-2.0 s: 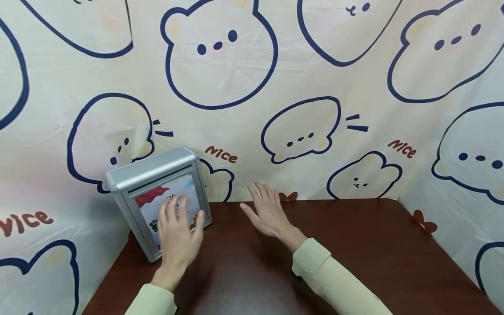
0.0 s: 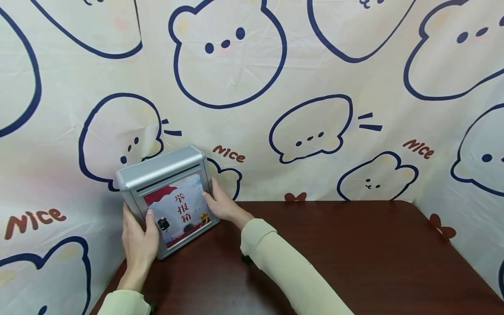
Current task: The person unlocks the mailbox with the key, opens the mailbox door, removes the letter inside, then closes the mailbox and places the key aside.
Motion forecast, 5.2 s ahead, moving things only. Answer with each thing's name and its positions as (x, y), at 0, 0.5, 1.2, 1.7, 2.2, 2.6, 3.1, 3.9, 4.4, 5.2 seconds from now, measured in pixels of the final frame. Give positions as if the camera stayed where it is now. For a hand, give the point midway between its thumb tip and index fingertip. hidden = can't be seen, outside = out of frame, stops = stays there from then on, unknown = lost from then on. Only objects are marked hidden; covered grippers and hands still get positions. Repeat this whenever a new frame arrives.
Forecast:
silver metal mailbox: (169, 202) (170, 204) (172, 204) (185, 195) (209, 183) (233, 180) (256, 180) (277, 186) (282, 191) (283, 191)
left hand: (131, 205) (131, 205) (131, 205) (147, 195) (175, 179) (197, 173) (220, 171) (241, 175) (247, 179) (247, 181)
right hand: (202, 182) (201, 186) (204, 190) (217, 183) (241, 176) (262, 174) (283, 177) (303, 185) (308, 189) (308, 191)

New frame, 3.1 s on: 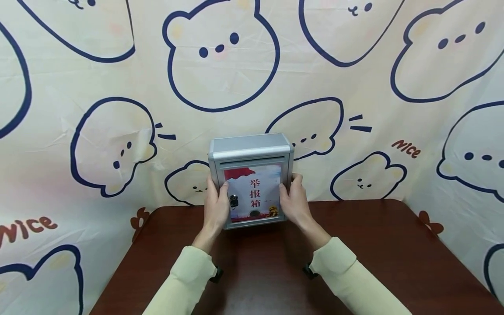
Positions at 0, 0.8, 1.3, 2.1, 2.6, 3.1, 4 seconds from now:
silver metal mailbox: (252, 182) (273, 187) (278, 192) stops
left hand: (216, 174) (237, 178) (242, 181) (243, 183) (242, 186) (237, 184) (243, 154)
right hand: (278, 178) (298, 186) (303, 190) (303, 192) (305, 193) (306, 203) (258, 214)

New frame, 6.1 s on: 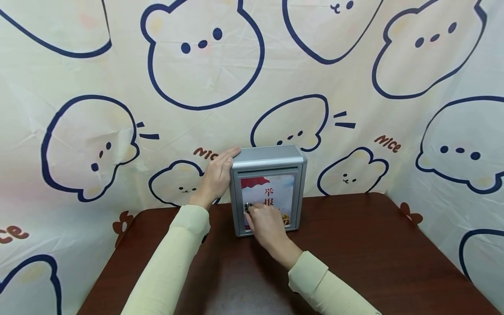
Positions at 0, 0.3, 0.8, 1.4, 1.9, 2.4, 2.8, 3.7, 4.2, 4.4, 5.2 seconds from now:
small black-headed keys: (248, 208) (248, 208) (248, 207) (249, 207) (249, 207) (249, 206) (249, 207) (250, 211) (251, 214) (251, 215) (254, 220)
right hand: (242, 215) (241, 215) (241, 215) (241, 214) (241, 215) (240, 214) (240, 215) (242, 219) (243, 223) (244, 224) (248, 228)

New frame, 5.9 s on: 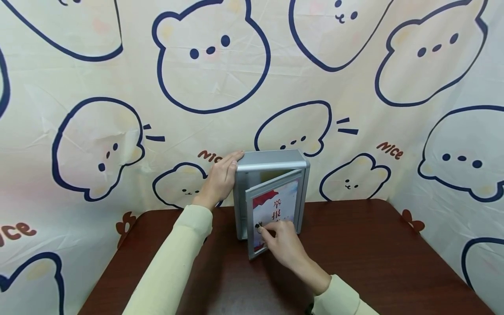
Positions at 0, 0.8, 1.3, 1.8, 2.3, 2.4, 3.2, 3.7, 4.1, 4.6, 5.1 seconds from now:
small black-headed keys: (259, 227) (263, 230) (265, 232) (266, 233) (268, 234) (269, 234) (273, 237) (276, 239) (278, 240) (282, 241) (287, 243)
right hand: (253, 233) (257, 236) (259, 237) (261, 238) (263, 239) (264, 239) (268, 241) (272, 244) (274, 245) (278, 246) (283, 247)

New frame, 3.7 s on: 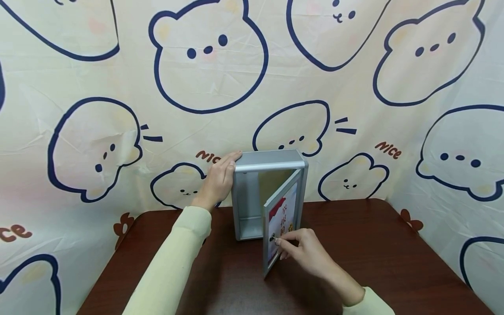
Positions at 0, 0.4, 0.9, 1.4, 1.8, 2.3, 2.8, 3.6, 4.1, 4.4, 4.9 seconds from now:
small black-headed keys: (275, 240) (277, 241) (281, 241) (286, 243) (290, 244) (296, 245) (303, 246) (313, 245) hidden hidden hidden
right hand: (270, 244) (272, 245) (277, 247) (282, 248) (285, 249) (292, 249) (299, 249) (306, 248) (311, 246) (314, 244) (318, 243)

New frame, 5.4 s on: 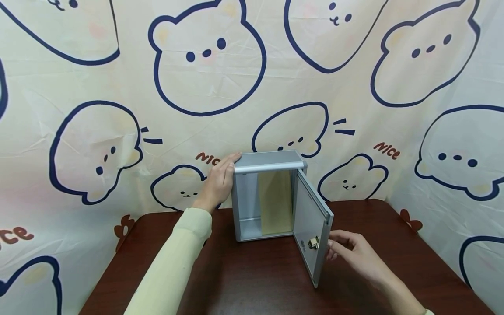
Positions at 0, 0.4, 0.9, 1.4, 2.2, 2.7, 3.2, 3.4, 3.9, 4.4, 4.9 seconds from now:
left hand: (232, 158) (232, 158) (232, 158) (232, 158) (233, 158) (233, 158) (232, 158) (230, 156) (249, 182) (260, 194) (258, 195)
right hand: (319, 239) (329, 232) (322, 235) (313, 236) (311, 240) stops

